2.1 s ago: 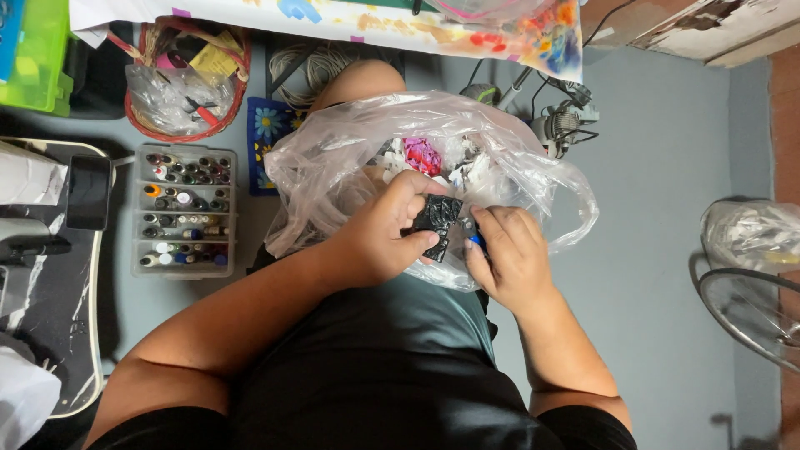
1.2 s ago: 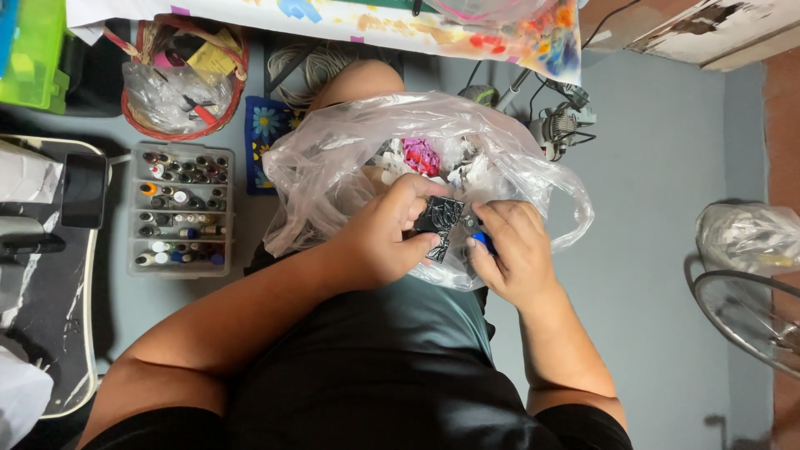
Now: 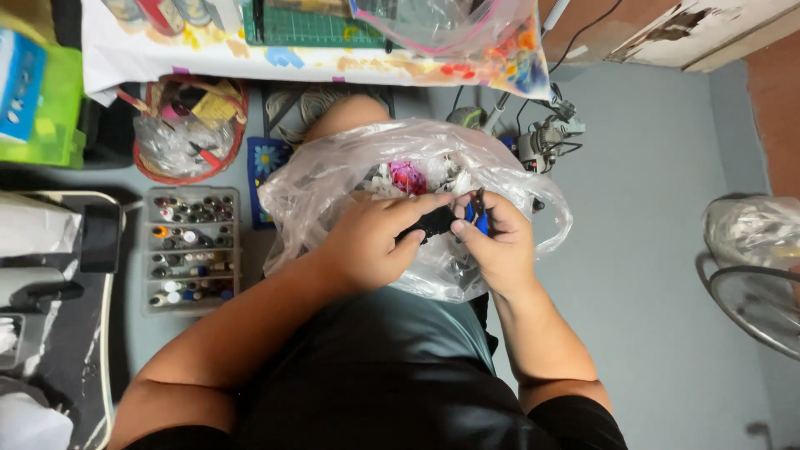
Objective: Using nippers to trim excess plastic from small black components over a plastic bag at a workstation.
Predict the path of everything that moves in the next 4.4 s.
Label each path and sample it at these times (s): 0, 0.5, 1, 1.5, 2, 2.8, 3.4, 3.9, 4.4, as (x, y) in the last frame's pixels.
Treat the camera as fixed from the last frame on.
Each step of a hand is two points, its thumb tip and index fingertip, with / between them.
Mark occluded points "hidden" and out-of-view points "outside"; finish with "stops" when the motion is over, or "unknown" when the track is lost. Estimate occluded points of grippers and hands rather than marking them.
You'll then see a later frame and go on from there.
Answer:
small black plastic component: (429, 224) (437, 192) (424, 186) (423, 191) (425, 196) (421, 202) (427, 207) (428, 211) (435, 215)
blue-handled nippers: (476, 217) (486, 221) (464, 251) (470, 230) (464, 222) (478, 206) (468, 224) (474, 210) (475, 227)
left hand: (421, 228)/(450, 192) (445, 200)/(442, 208) (438, 185)/(430, 195) (435, 191)/(428, 203) (439, 197)/(434, 204) (440, 204)/(439, 210) (443, 209)/(442, 212) (445, 214)/(445, 218) (452, 219)/(443, 231)
right hand: (454, 220)/(463, 200) (461, 211)/(474, 198) (437, 258)/(440, 230) (458, 230)/(452, 207) (452, 216)/(443, 207) (472, 204)/(455, 208) (461, 218)/(452, 196) (467, 213)/(457, 221) (465, 218)/(466, 195)

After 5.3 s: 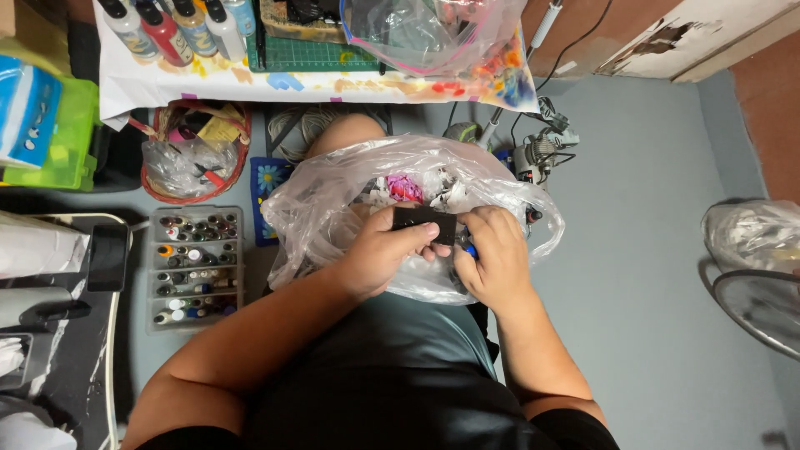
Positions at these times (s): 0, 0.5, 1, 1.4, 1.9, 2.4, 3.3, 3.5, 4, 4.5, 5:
blue-handled nippers: (470, 247) (466, 255) (468, 240) (465, 241) (474, 241) (470, 243) (480, 228) (480, 225) (476, 234) (473, 237) (475, 243)
left hand: (441, 227)/(440, 230) (439, 224)/(436, 231) (427, 227)/(421, 229) (431, 231)/(425, 227) (430, 230)/(424, 226) (432, 232)/(422, 228) (432, 224)/(433, 228) (440, 225)/(437, 225) (435, 225)/(434, 219) (433, 223)/(431, 216) (432, 231)/(432, 228)
right hand: (458, 239)/(460, 215) (458, 250)/(455, 244) (465, 234)/(465, 217) (461, 239)/(466, 225) (467, 236)/(469, 222) (462, 240)/(467, 225) (456, 233)/(456, 225) (456, 230)/(459, 229) (463, 232)/(463, 214) (468, 236)/(472, 214) (469, 237)/(472, 240)

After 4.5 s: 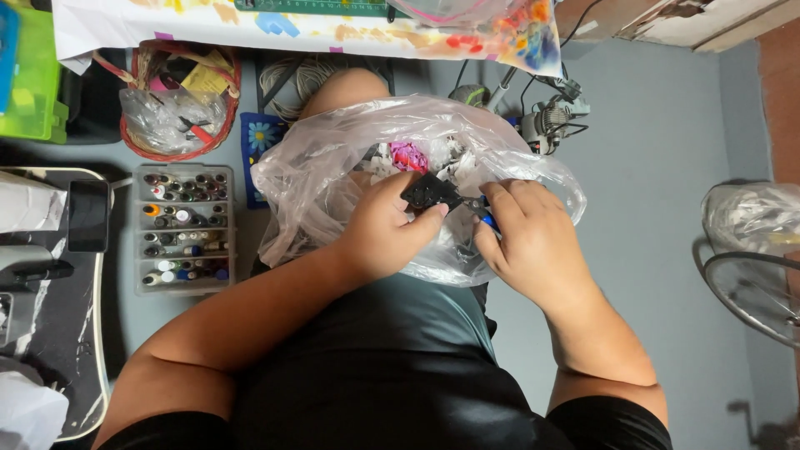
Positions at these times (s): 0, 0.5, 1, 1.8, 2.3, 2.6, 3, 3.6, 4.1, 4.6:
small black plastic component: (432, 195) (432, 196) (427, 193) (426, 196) (432, 206) (432, 206) (413, 204) (406, 184) (419, 194) (420, 200)
blue-handled nippers: (485, 216) (485, 222) (476, 219) (486, 200) (482, 205) (474, 217) (458, 211) (469, 192) (464, 208) (463, 203)
left hand: (442, 199)/(441, 192) (441, 208)/(441, 204) (442, 202)/(439, 201) (437, 210)/(444, 211) (433, 220)/(434, 215) (438, 215)/(441, 208) (423, 212)/(421, 210) (413, 198)/(410, 147) (418, 204)/(419, 159) (420, 206)/(423, 165)
right hand: (480, 215)/(486, 190) (479, 215)/(482, 218) (465, 216)/(467, 195) (473, 200)/(468, 207) (450, 211)/(454, 211) (451, 208)/(457, 211) (445, 201)/(445, 206) (466, 202)/(464, 175) (453, 212)/(467, 173) (457, 210)/(469, 179)

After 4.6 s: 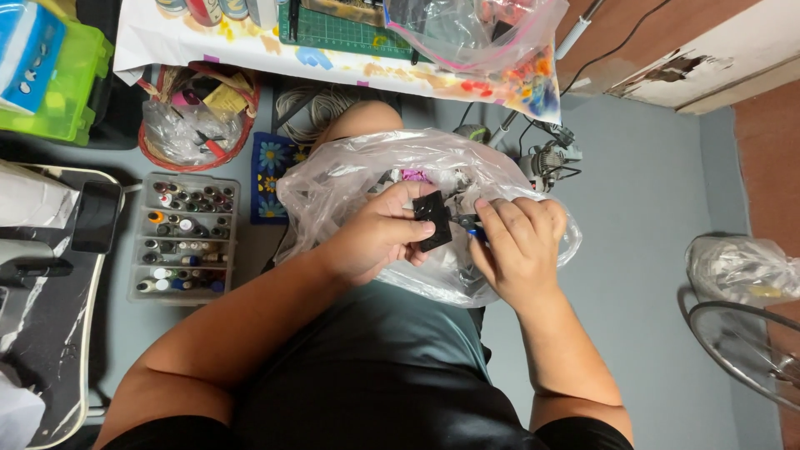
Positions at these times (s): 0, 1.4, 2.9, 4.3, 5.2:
small black plastic component: (432, 221) (431, 221) (434, 190) (449, 188) (445, 192)
blue-handled nippers: (474, 226) (473, 226) (463, 244) (463, 221) (456, 220)
left hand: (433, 226)/(436, 190) (430, 228)/(430, 192) (421, 202)/(435, 153) (433, 199)/(460, 151) (431, 201)/(454, 158)
right hand: (467, 232)/(480, 204) (468, 231)/(478, 208) (474, 242)/(450, 231) (459, 221)/(453, 214) (453, 227)/(459, 221)

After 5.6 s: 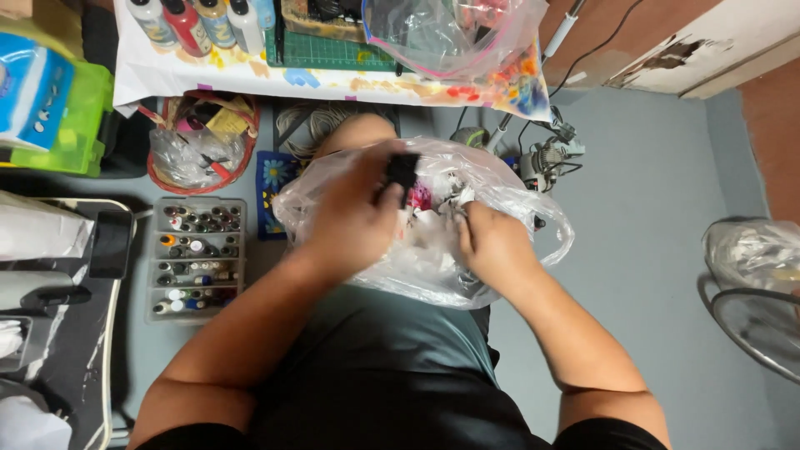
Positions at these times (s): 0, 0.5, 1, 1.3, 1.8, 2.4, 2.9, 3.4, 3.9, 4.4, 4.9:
small black plastic component: (399, 177) (424, 193) (428, 200) (419, 194) (425, 202) (425, 199) (428, 196) (437, 206) (433, 204) stops
blue-handled nippers: (460, 215) (450, 223) (448, 224) (457, 214) (447, 225) (455, 217) (443, 258) (449, 264) (456, 262) (441, 263) (445, 263)
left hand: (396, 185)/(403, 144) (411, 205)/(423, 159) (415, 210)/(430, 168) (404, 205)/(418, 161) (412, 211)/(427, 167) (413, 210)/(422, 168) (416, 208)/(429, 164) (425, 216)/(450, 175) (419, 212)/(447, 174) (416, 210)/(439, 169) (417, 211)/(445, 171)
right hand: (461, 222)/(468, 218) (447, 227)/(443, 213) (447, 230)/(449, 227) (458, 222)/(461, 218) (445, 230)/(445, 224) (455, 224)/(458, 230) (438, 244)/(428, 257) (443, 251)/(435, 266) (442, 254)/(448, 279) (433, 251)/(426, 266) (435, 248)/(429, 266)

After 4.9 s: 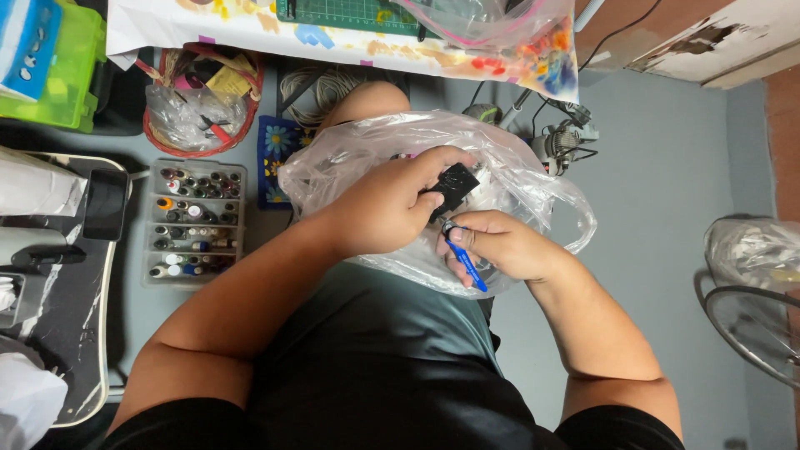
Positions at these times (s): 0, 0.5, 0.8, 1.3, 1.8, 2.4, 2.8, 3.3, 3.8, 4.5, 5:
blue-handled nippers: (460, 250) (484, 233) (458, 249) (462, 246) (468, 243) (479, 213) (488, 228) (444, 269) (522, 230) (472, 209) (477, 217)
left hand: (437, 195)/(470, 153) (429, 195)/(454, 156) (434, 198)/(460, 159) (433, 200)/(463, 161) (431, 205)/(459, 165) (433, 201)/(467, 164) (431, 204)/(456, 148) (428, 197)/(440, 155) (431, 198)/(445, 152) (431, 196)/(445, 155) (430, 202)/(443, 160)
right hand: (451, 234)/(442, 252) (478, 219)/(468, 243) (451, 234)/(445, 255) (451, 228)/(446, 252) (463, 228)/(452, 247) (475, 216)/(463, 217) (471, 232)/(476, 204) (421, 281)/(416, 259) (508, 231)/(491, 219) (467, 212)/(469, 199) (475, 217)/(484, 217)

